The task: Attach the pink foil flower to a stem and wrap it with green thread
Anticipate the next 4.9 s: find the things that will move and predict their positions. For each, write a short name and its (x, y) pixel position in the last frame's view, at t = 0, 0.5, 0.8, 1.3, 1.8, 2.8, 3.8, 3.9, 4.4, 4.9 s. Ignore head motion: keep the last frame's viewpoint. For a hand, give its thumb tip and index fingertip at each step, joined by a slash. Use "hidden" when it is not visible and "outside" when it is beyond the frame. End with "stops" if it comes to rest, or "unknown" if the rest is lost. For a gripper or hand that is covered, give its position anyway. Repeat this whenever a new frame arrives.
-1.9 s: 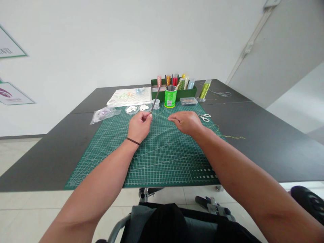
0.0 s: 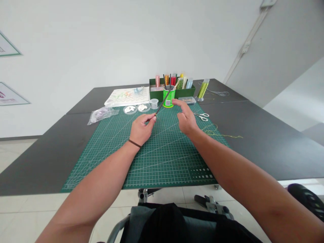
dark stem with pink foil flower: (159, 108) (162, 111) (162, 111) (163, 111) (164, 111) (162, 113) (170, 123) (173, 128) (170, 137) (158, 116)
green thread: (213, 133) (207, 133) (207, 133) (207, 132) (208, 132) (207, 132) (210, 132) (213, 132) (217, 131) (173, 132)
left hand: (155, 118)/(157, 116) (158, 119)/(160, 117) (158, 119)/(160, 117) (160, 120)/(161, 118) (162, 120)/(159, 118) (161, 122)/(160, 124) (168, 130)/(165, 131) (170, 135)/(167, 136) (163, 140)/(163, 143) (153, 121)/(154, 124)
right hand: (177, 113)/(170, 104) (161, 116)/(163, 120) (160, 117)/(161, 119) (161, 117)/(162, 119) (161, 117)/(160, 118) (161, 120)/(163, 121) (163, 120)/(164, 121) (164, 119)/(165, 121) (165, 117)/(169, 118) (161, 125)/(164, 128)

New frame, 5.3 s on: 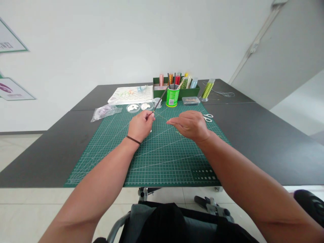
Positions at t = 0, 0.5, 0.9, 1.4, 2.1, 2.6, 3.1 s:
dark stem with pink foil flower: (155, 109) (155, 106) (157, 106) (170, 115) (177, 140) (176, 143) (163, 119)
green thread: (180, 134) (185, 133) (186, 133) (185, 133) (184, 135) (185, 134) (189, 129)
left hand: (152, 115)/(154, 117) (155, 112)/(154, 112) (158, 113)/(156, 114) (170, 123)/(167, 123) (174, 145)/(170, 144) (171, 149)/(170, 146) (158, 125)/(159, 125)
right hand: (167, 122)/(167, 125) (172, 116)/(170, 119) (172, 115)/(171, 118) (173, 116)/(171, 118) (165, 121)/(167, 123) (166, 120)/(167, 122) (177, 107)/(177, 109)

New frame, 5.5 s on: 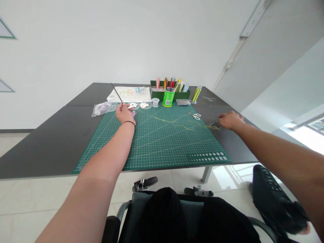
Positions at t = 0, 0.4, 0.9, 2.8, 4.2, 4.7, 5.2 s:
dark stem with pink foil flower: (121, 101) (122, 101) (123, 102) (120, 103) hidden hidden (107, 108)
green thread: (188, 124) (181, 125) (178, 123) (185, 124) hidden (188, 119) (187, 121)
right hand: (220, 118)/(219, 118) (186, 120)/(184, 119) (180, 123)/(180, 124) (186, 122)/(185, 123) unknown

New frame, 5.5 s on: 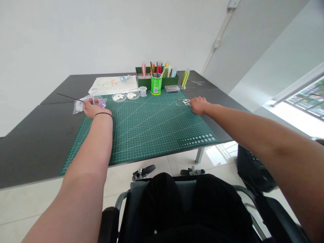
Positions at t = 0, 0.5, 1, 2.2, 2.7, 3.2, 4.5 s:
dark stem with pink foil flower: (82, 101) (77, 101) (72, 101) (103, 84) (106, 83) (141, 91) (152, 96)
green thread: (181, 105) (196, 108) (197, 107) (207, 107) (208, 106) (210, 107) (206, 103)
right hand: (192, 109)/(190, 106) (198, 109)/(197, 104) (198, 107)/(198, 103) (148, 109)/(148, 107) (175, 103)/(174, 100) (184, 99)/(183, 94) (152, 101)/(152, 103)

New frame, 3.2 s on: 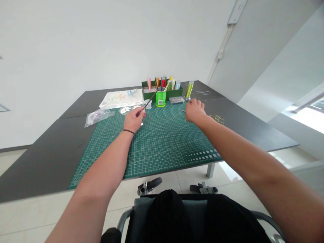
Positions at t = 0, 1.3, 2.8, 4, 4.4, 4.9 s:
dark stem with pink foil flower: (146, 106) (156, 110) (158, 109) (160, 110) (159, 109) (156, 108)
green thread: (217, 119) (211, 117) stops
left hand: (144, 111)/(145, 109) (154, 115)/(155, 113) (158, 116)/(157, 117) (161, 119)/(157, 119) (159, 117)/(156, 116) (156, 114)/(157, 115)
right hand: (188, 111)/(187, 106) (156, 115)/(156, 117) (157, 115)/(156, 116) (157, 116)/(158, 118) (157, 113)/(157, 115) (158, 112)/(155, 113)

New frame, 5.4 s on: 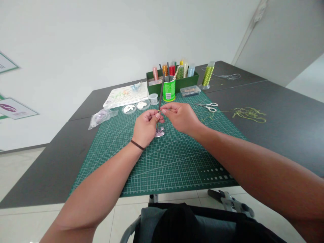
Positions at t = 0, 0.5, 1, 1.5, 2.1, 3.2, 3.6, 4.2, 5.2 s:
left hand: (160, 114)/(162, 116) (163, 114)/(165, 117) (166, 118)/(166, 118) (163, 116)/(162, 118) (164, 115)/(161, 118) (169, 117)/(164, 116) (163, 115)/(164, 118) stops

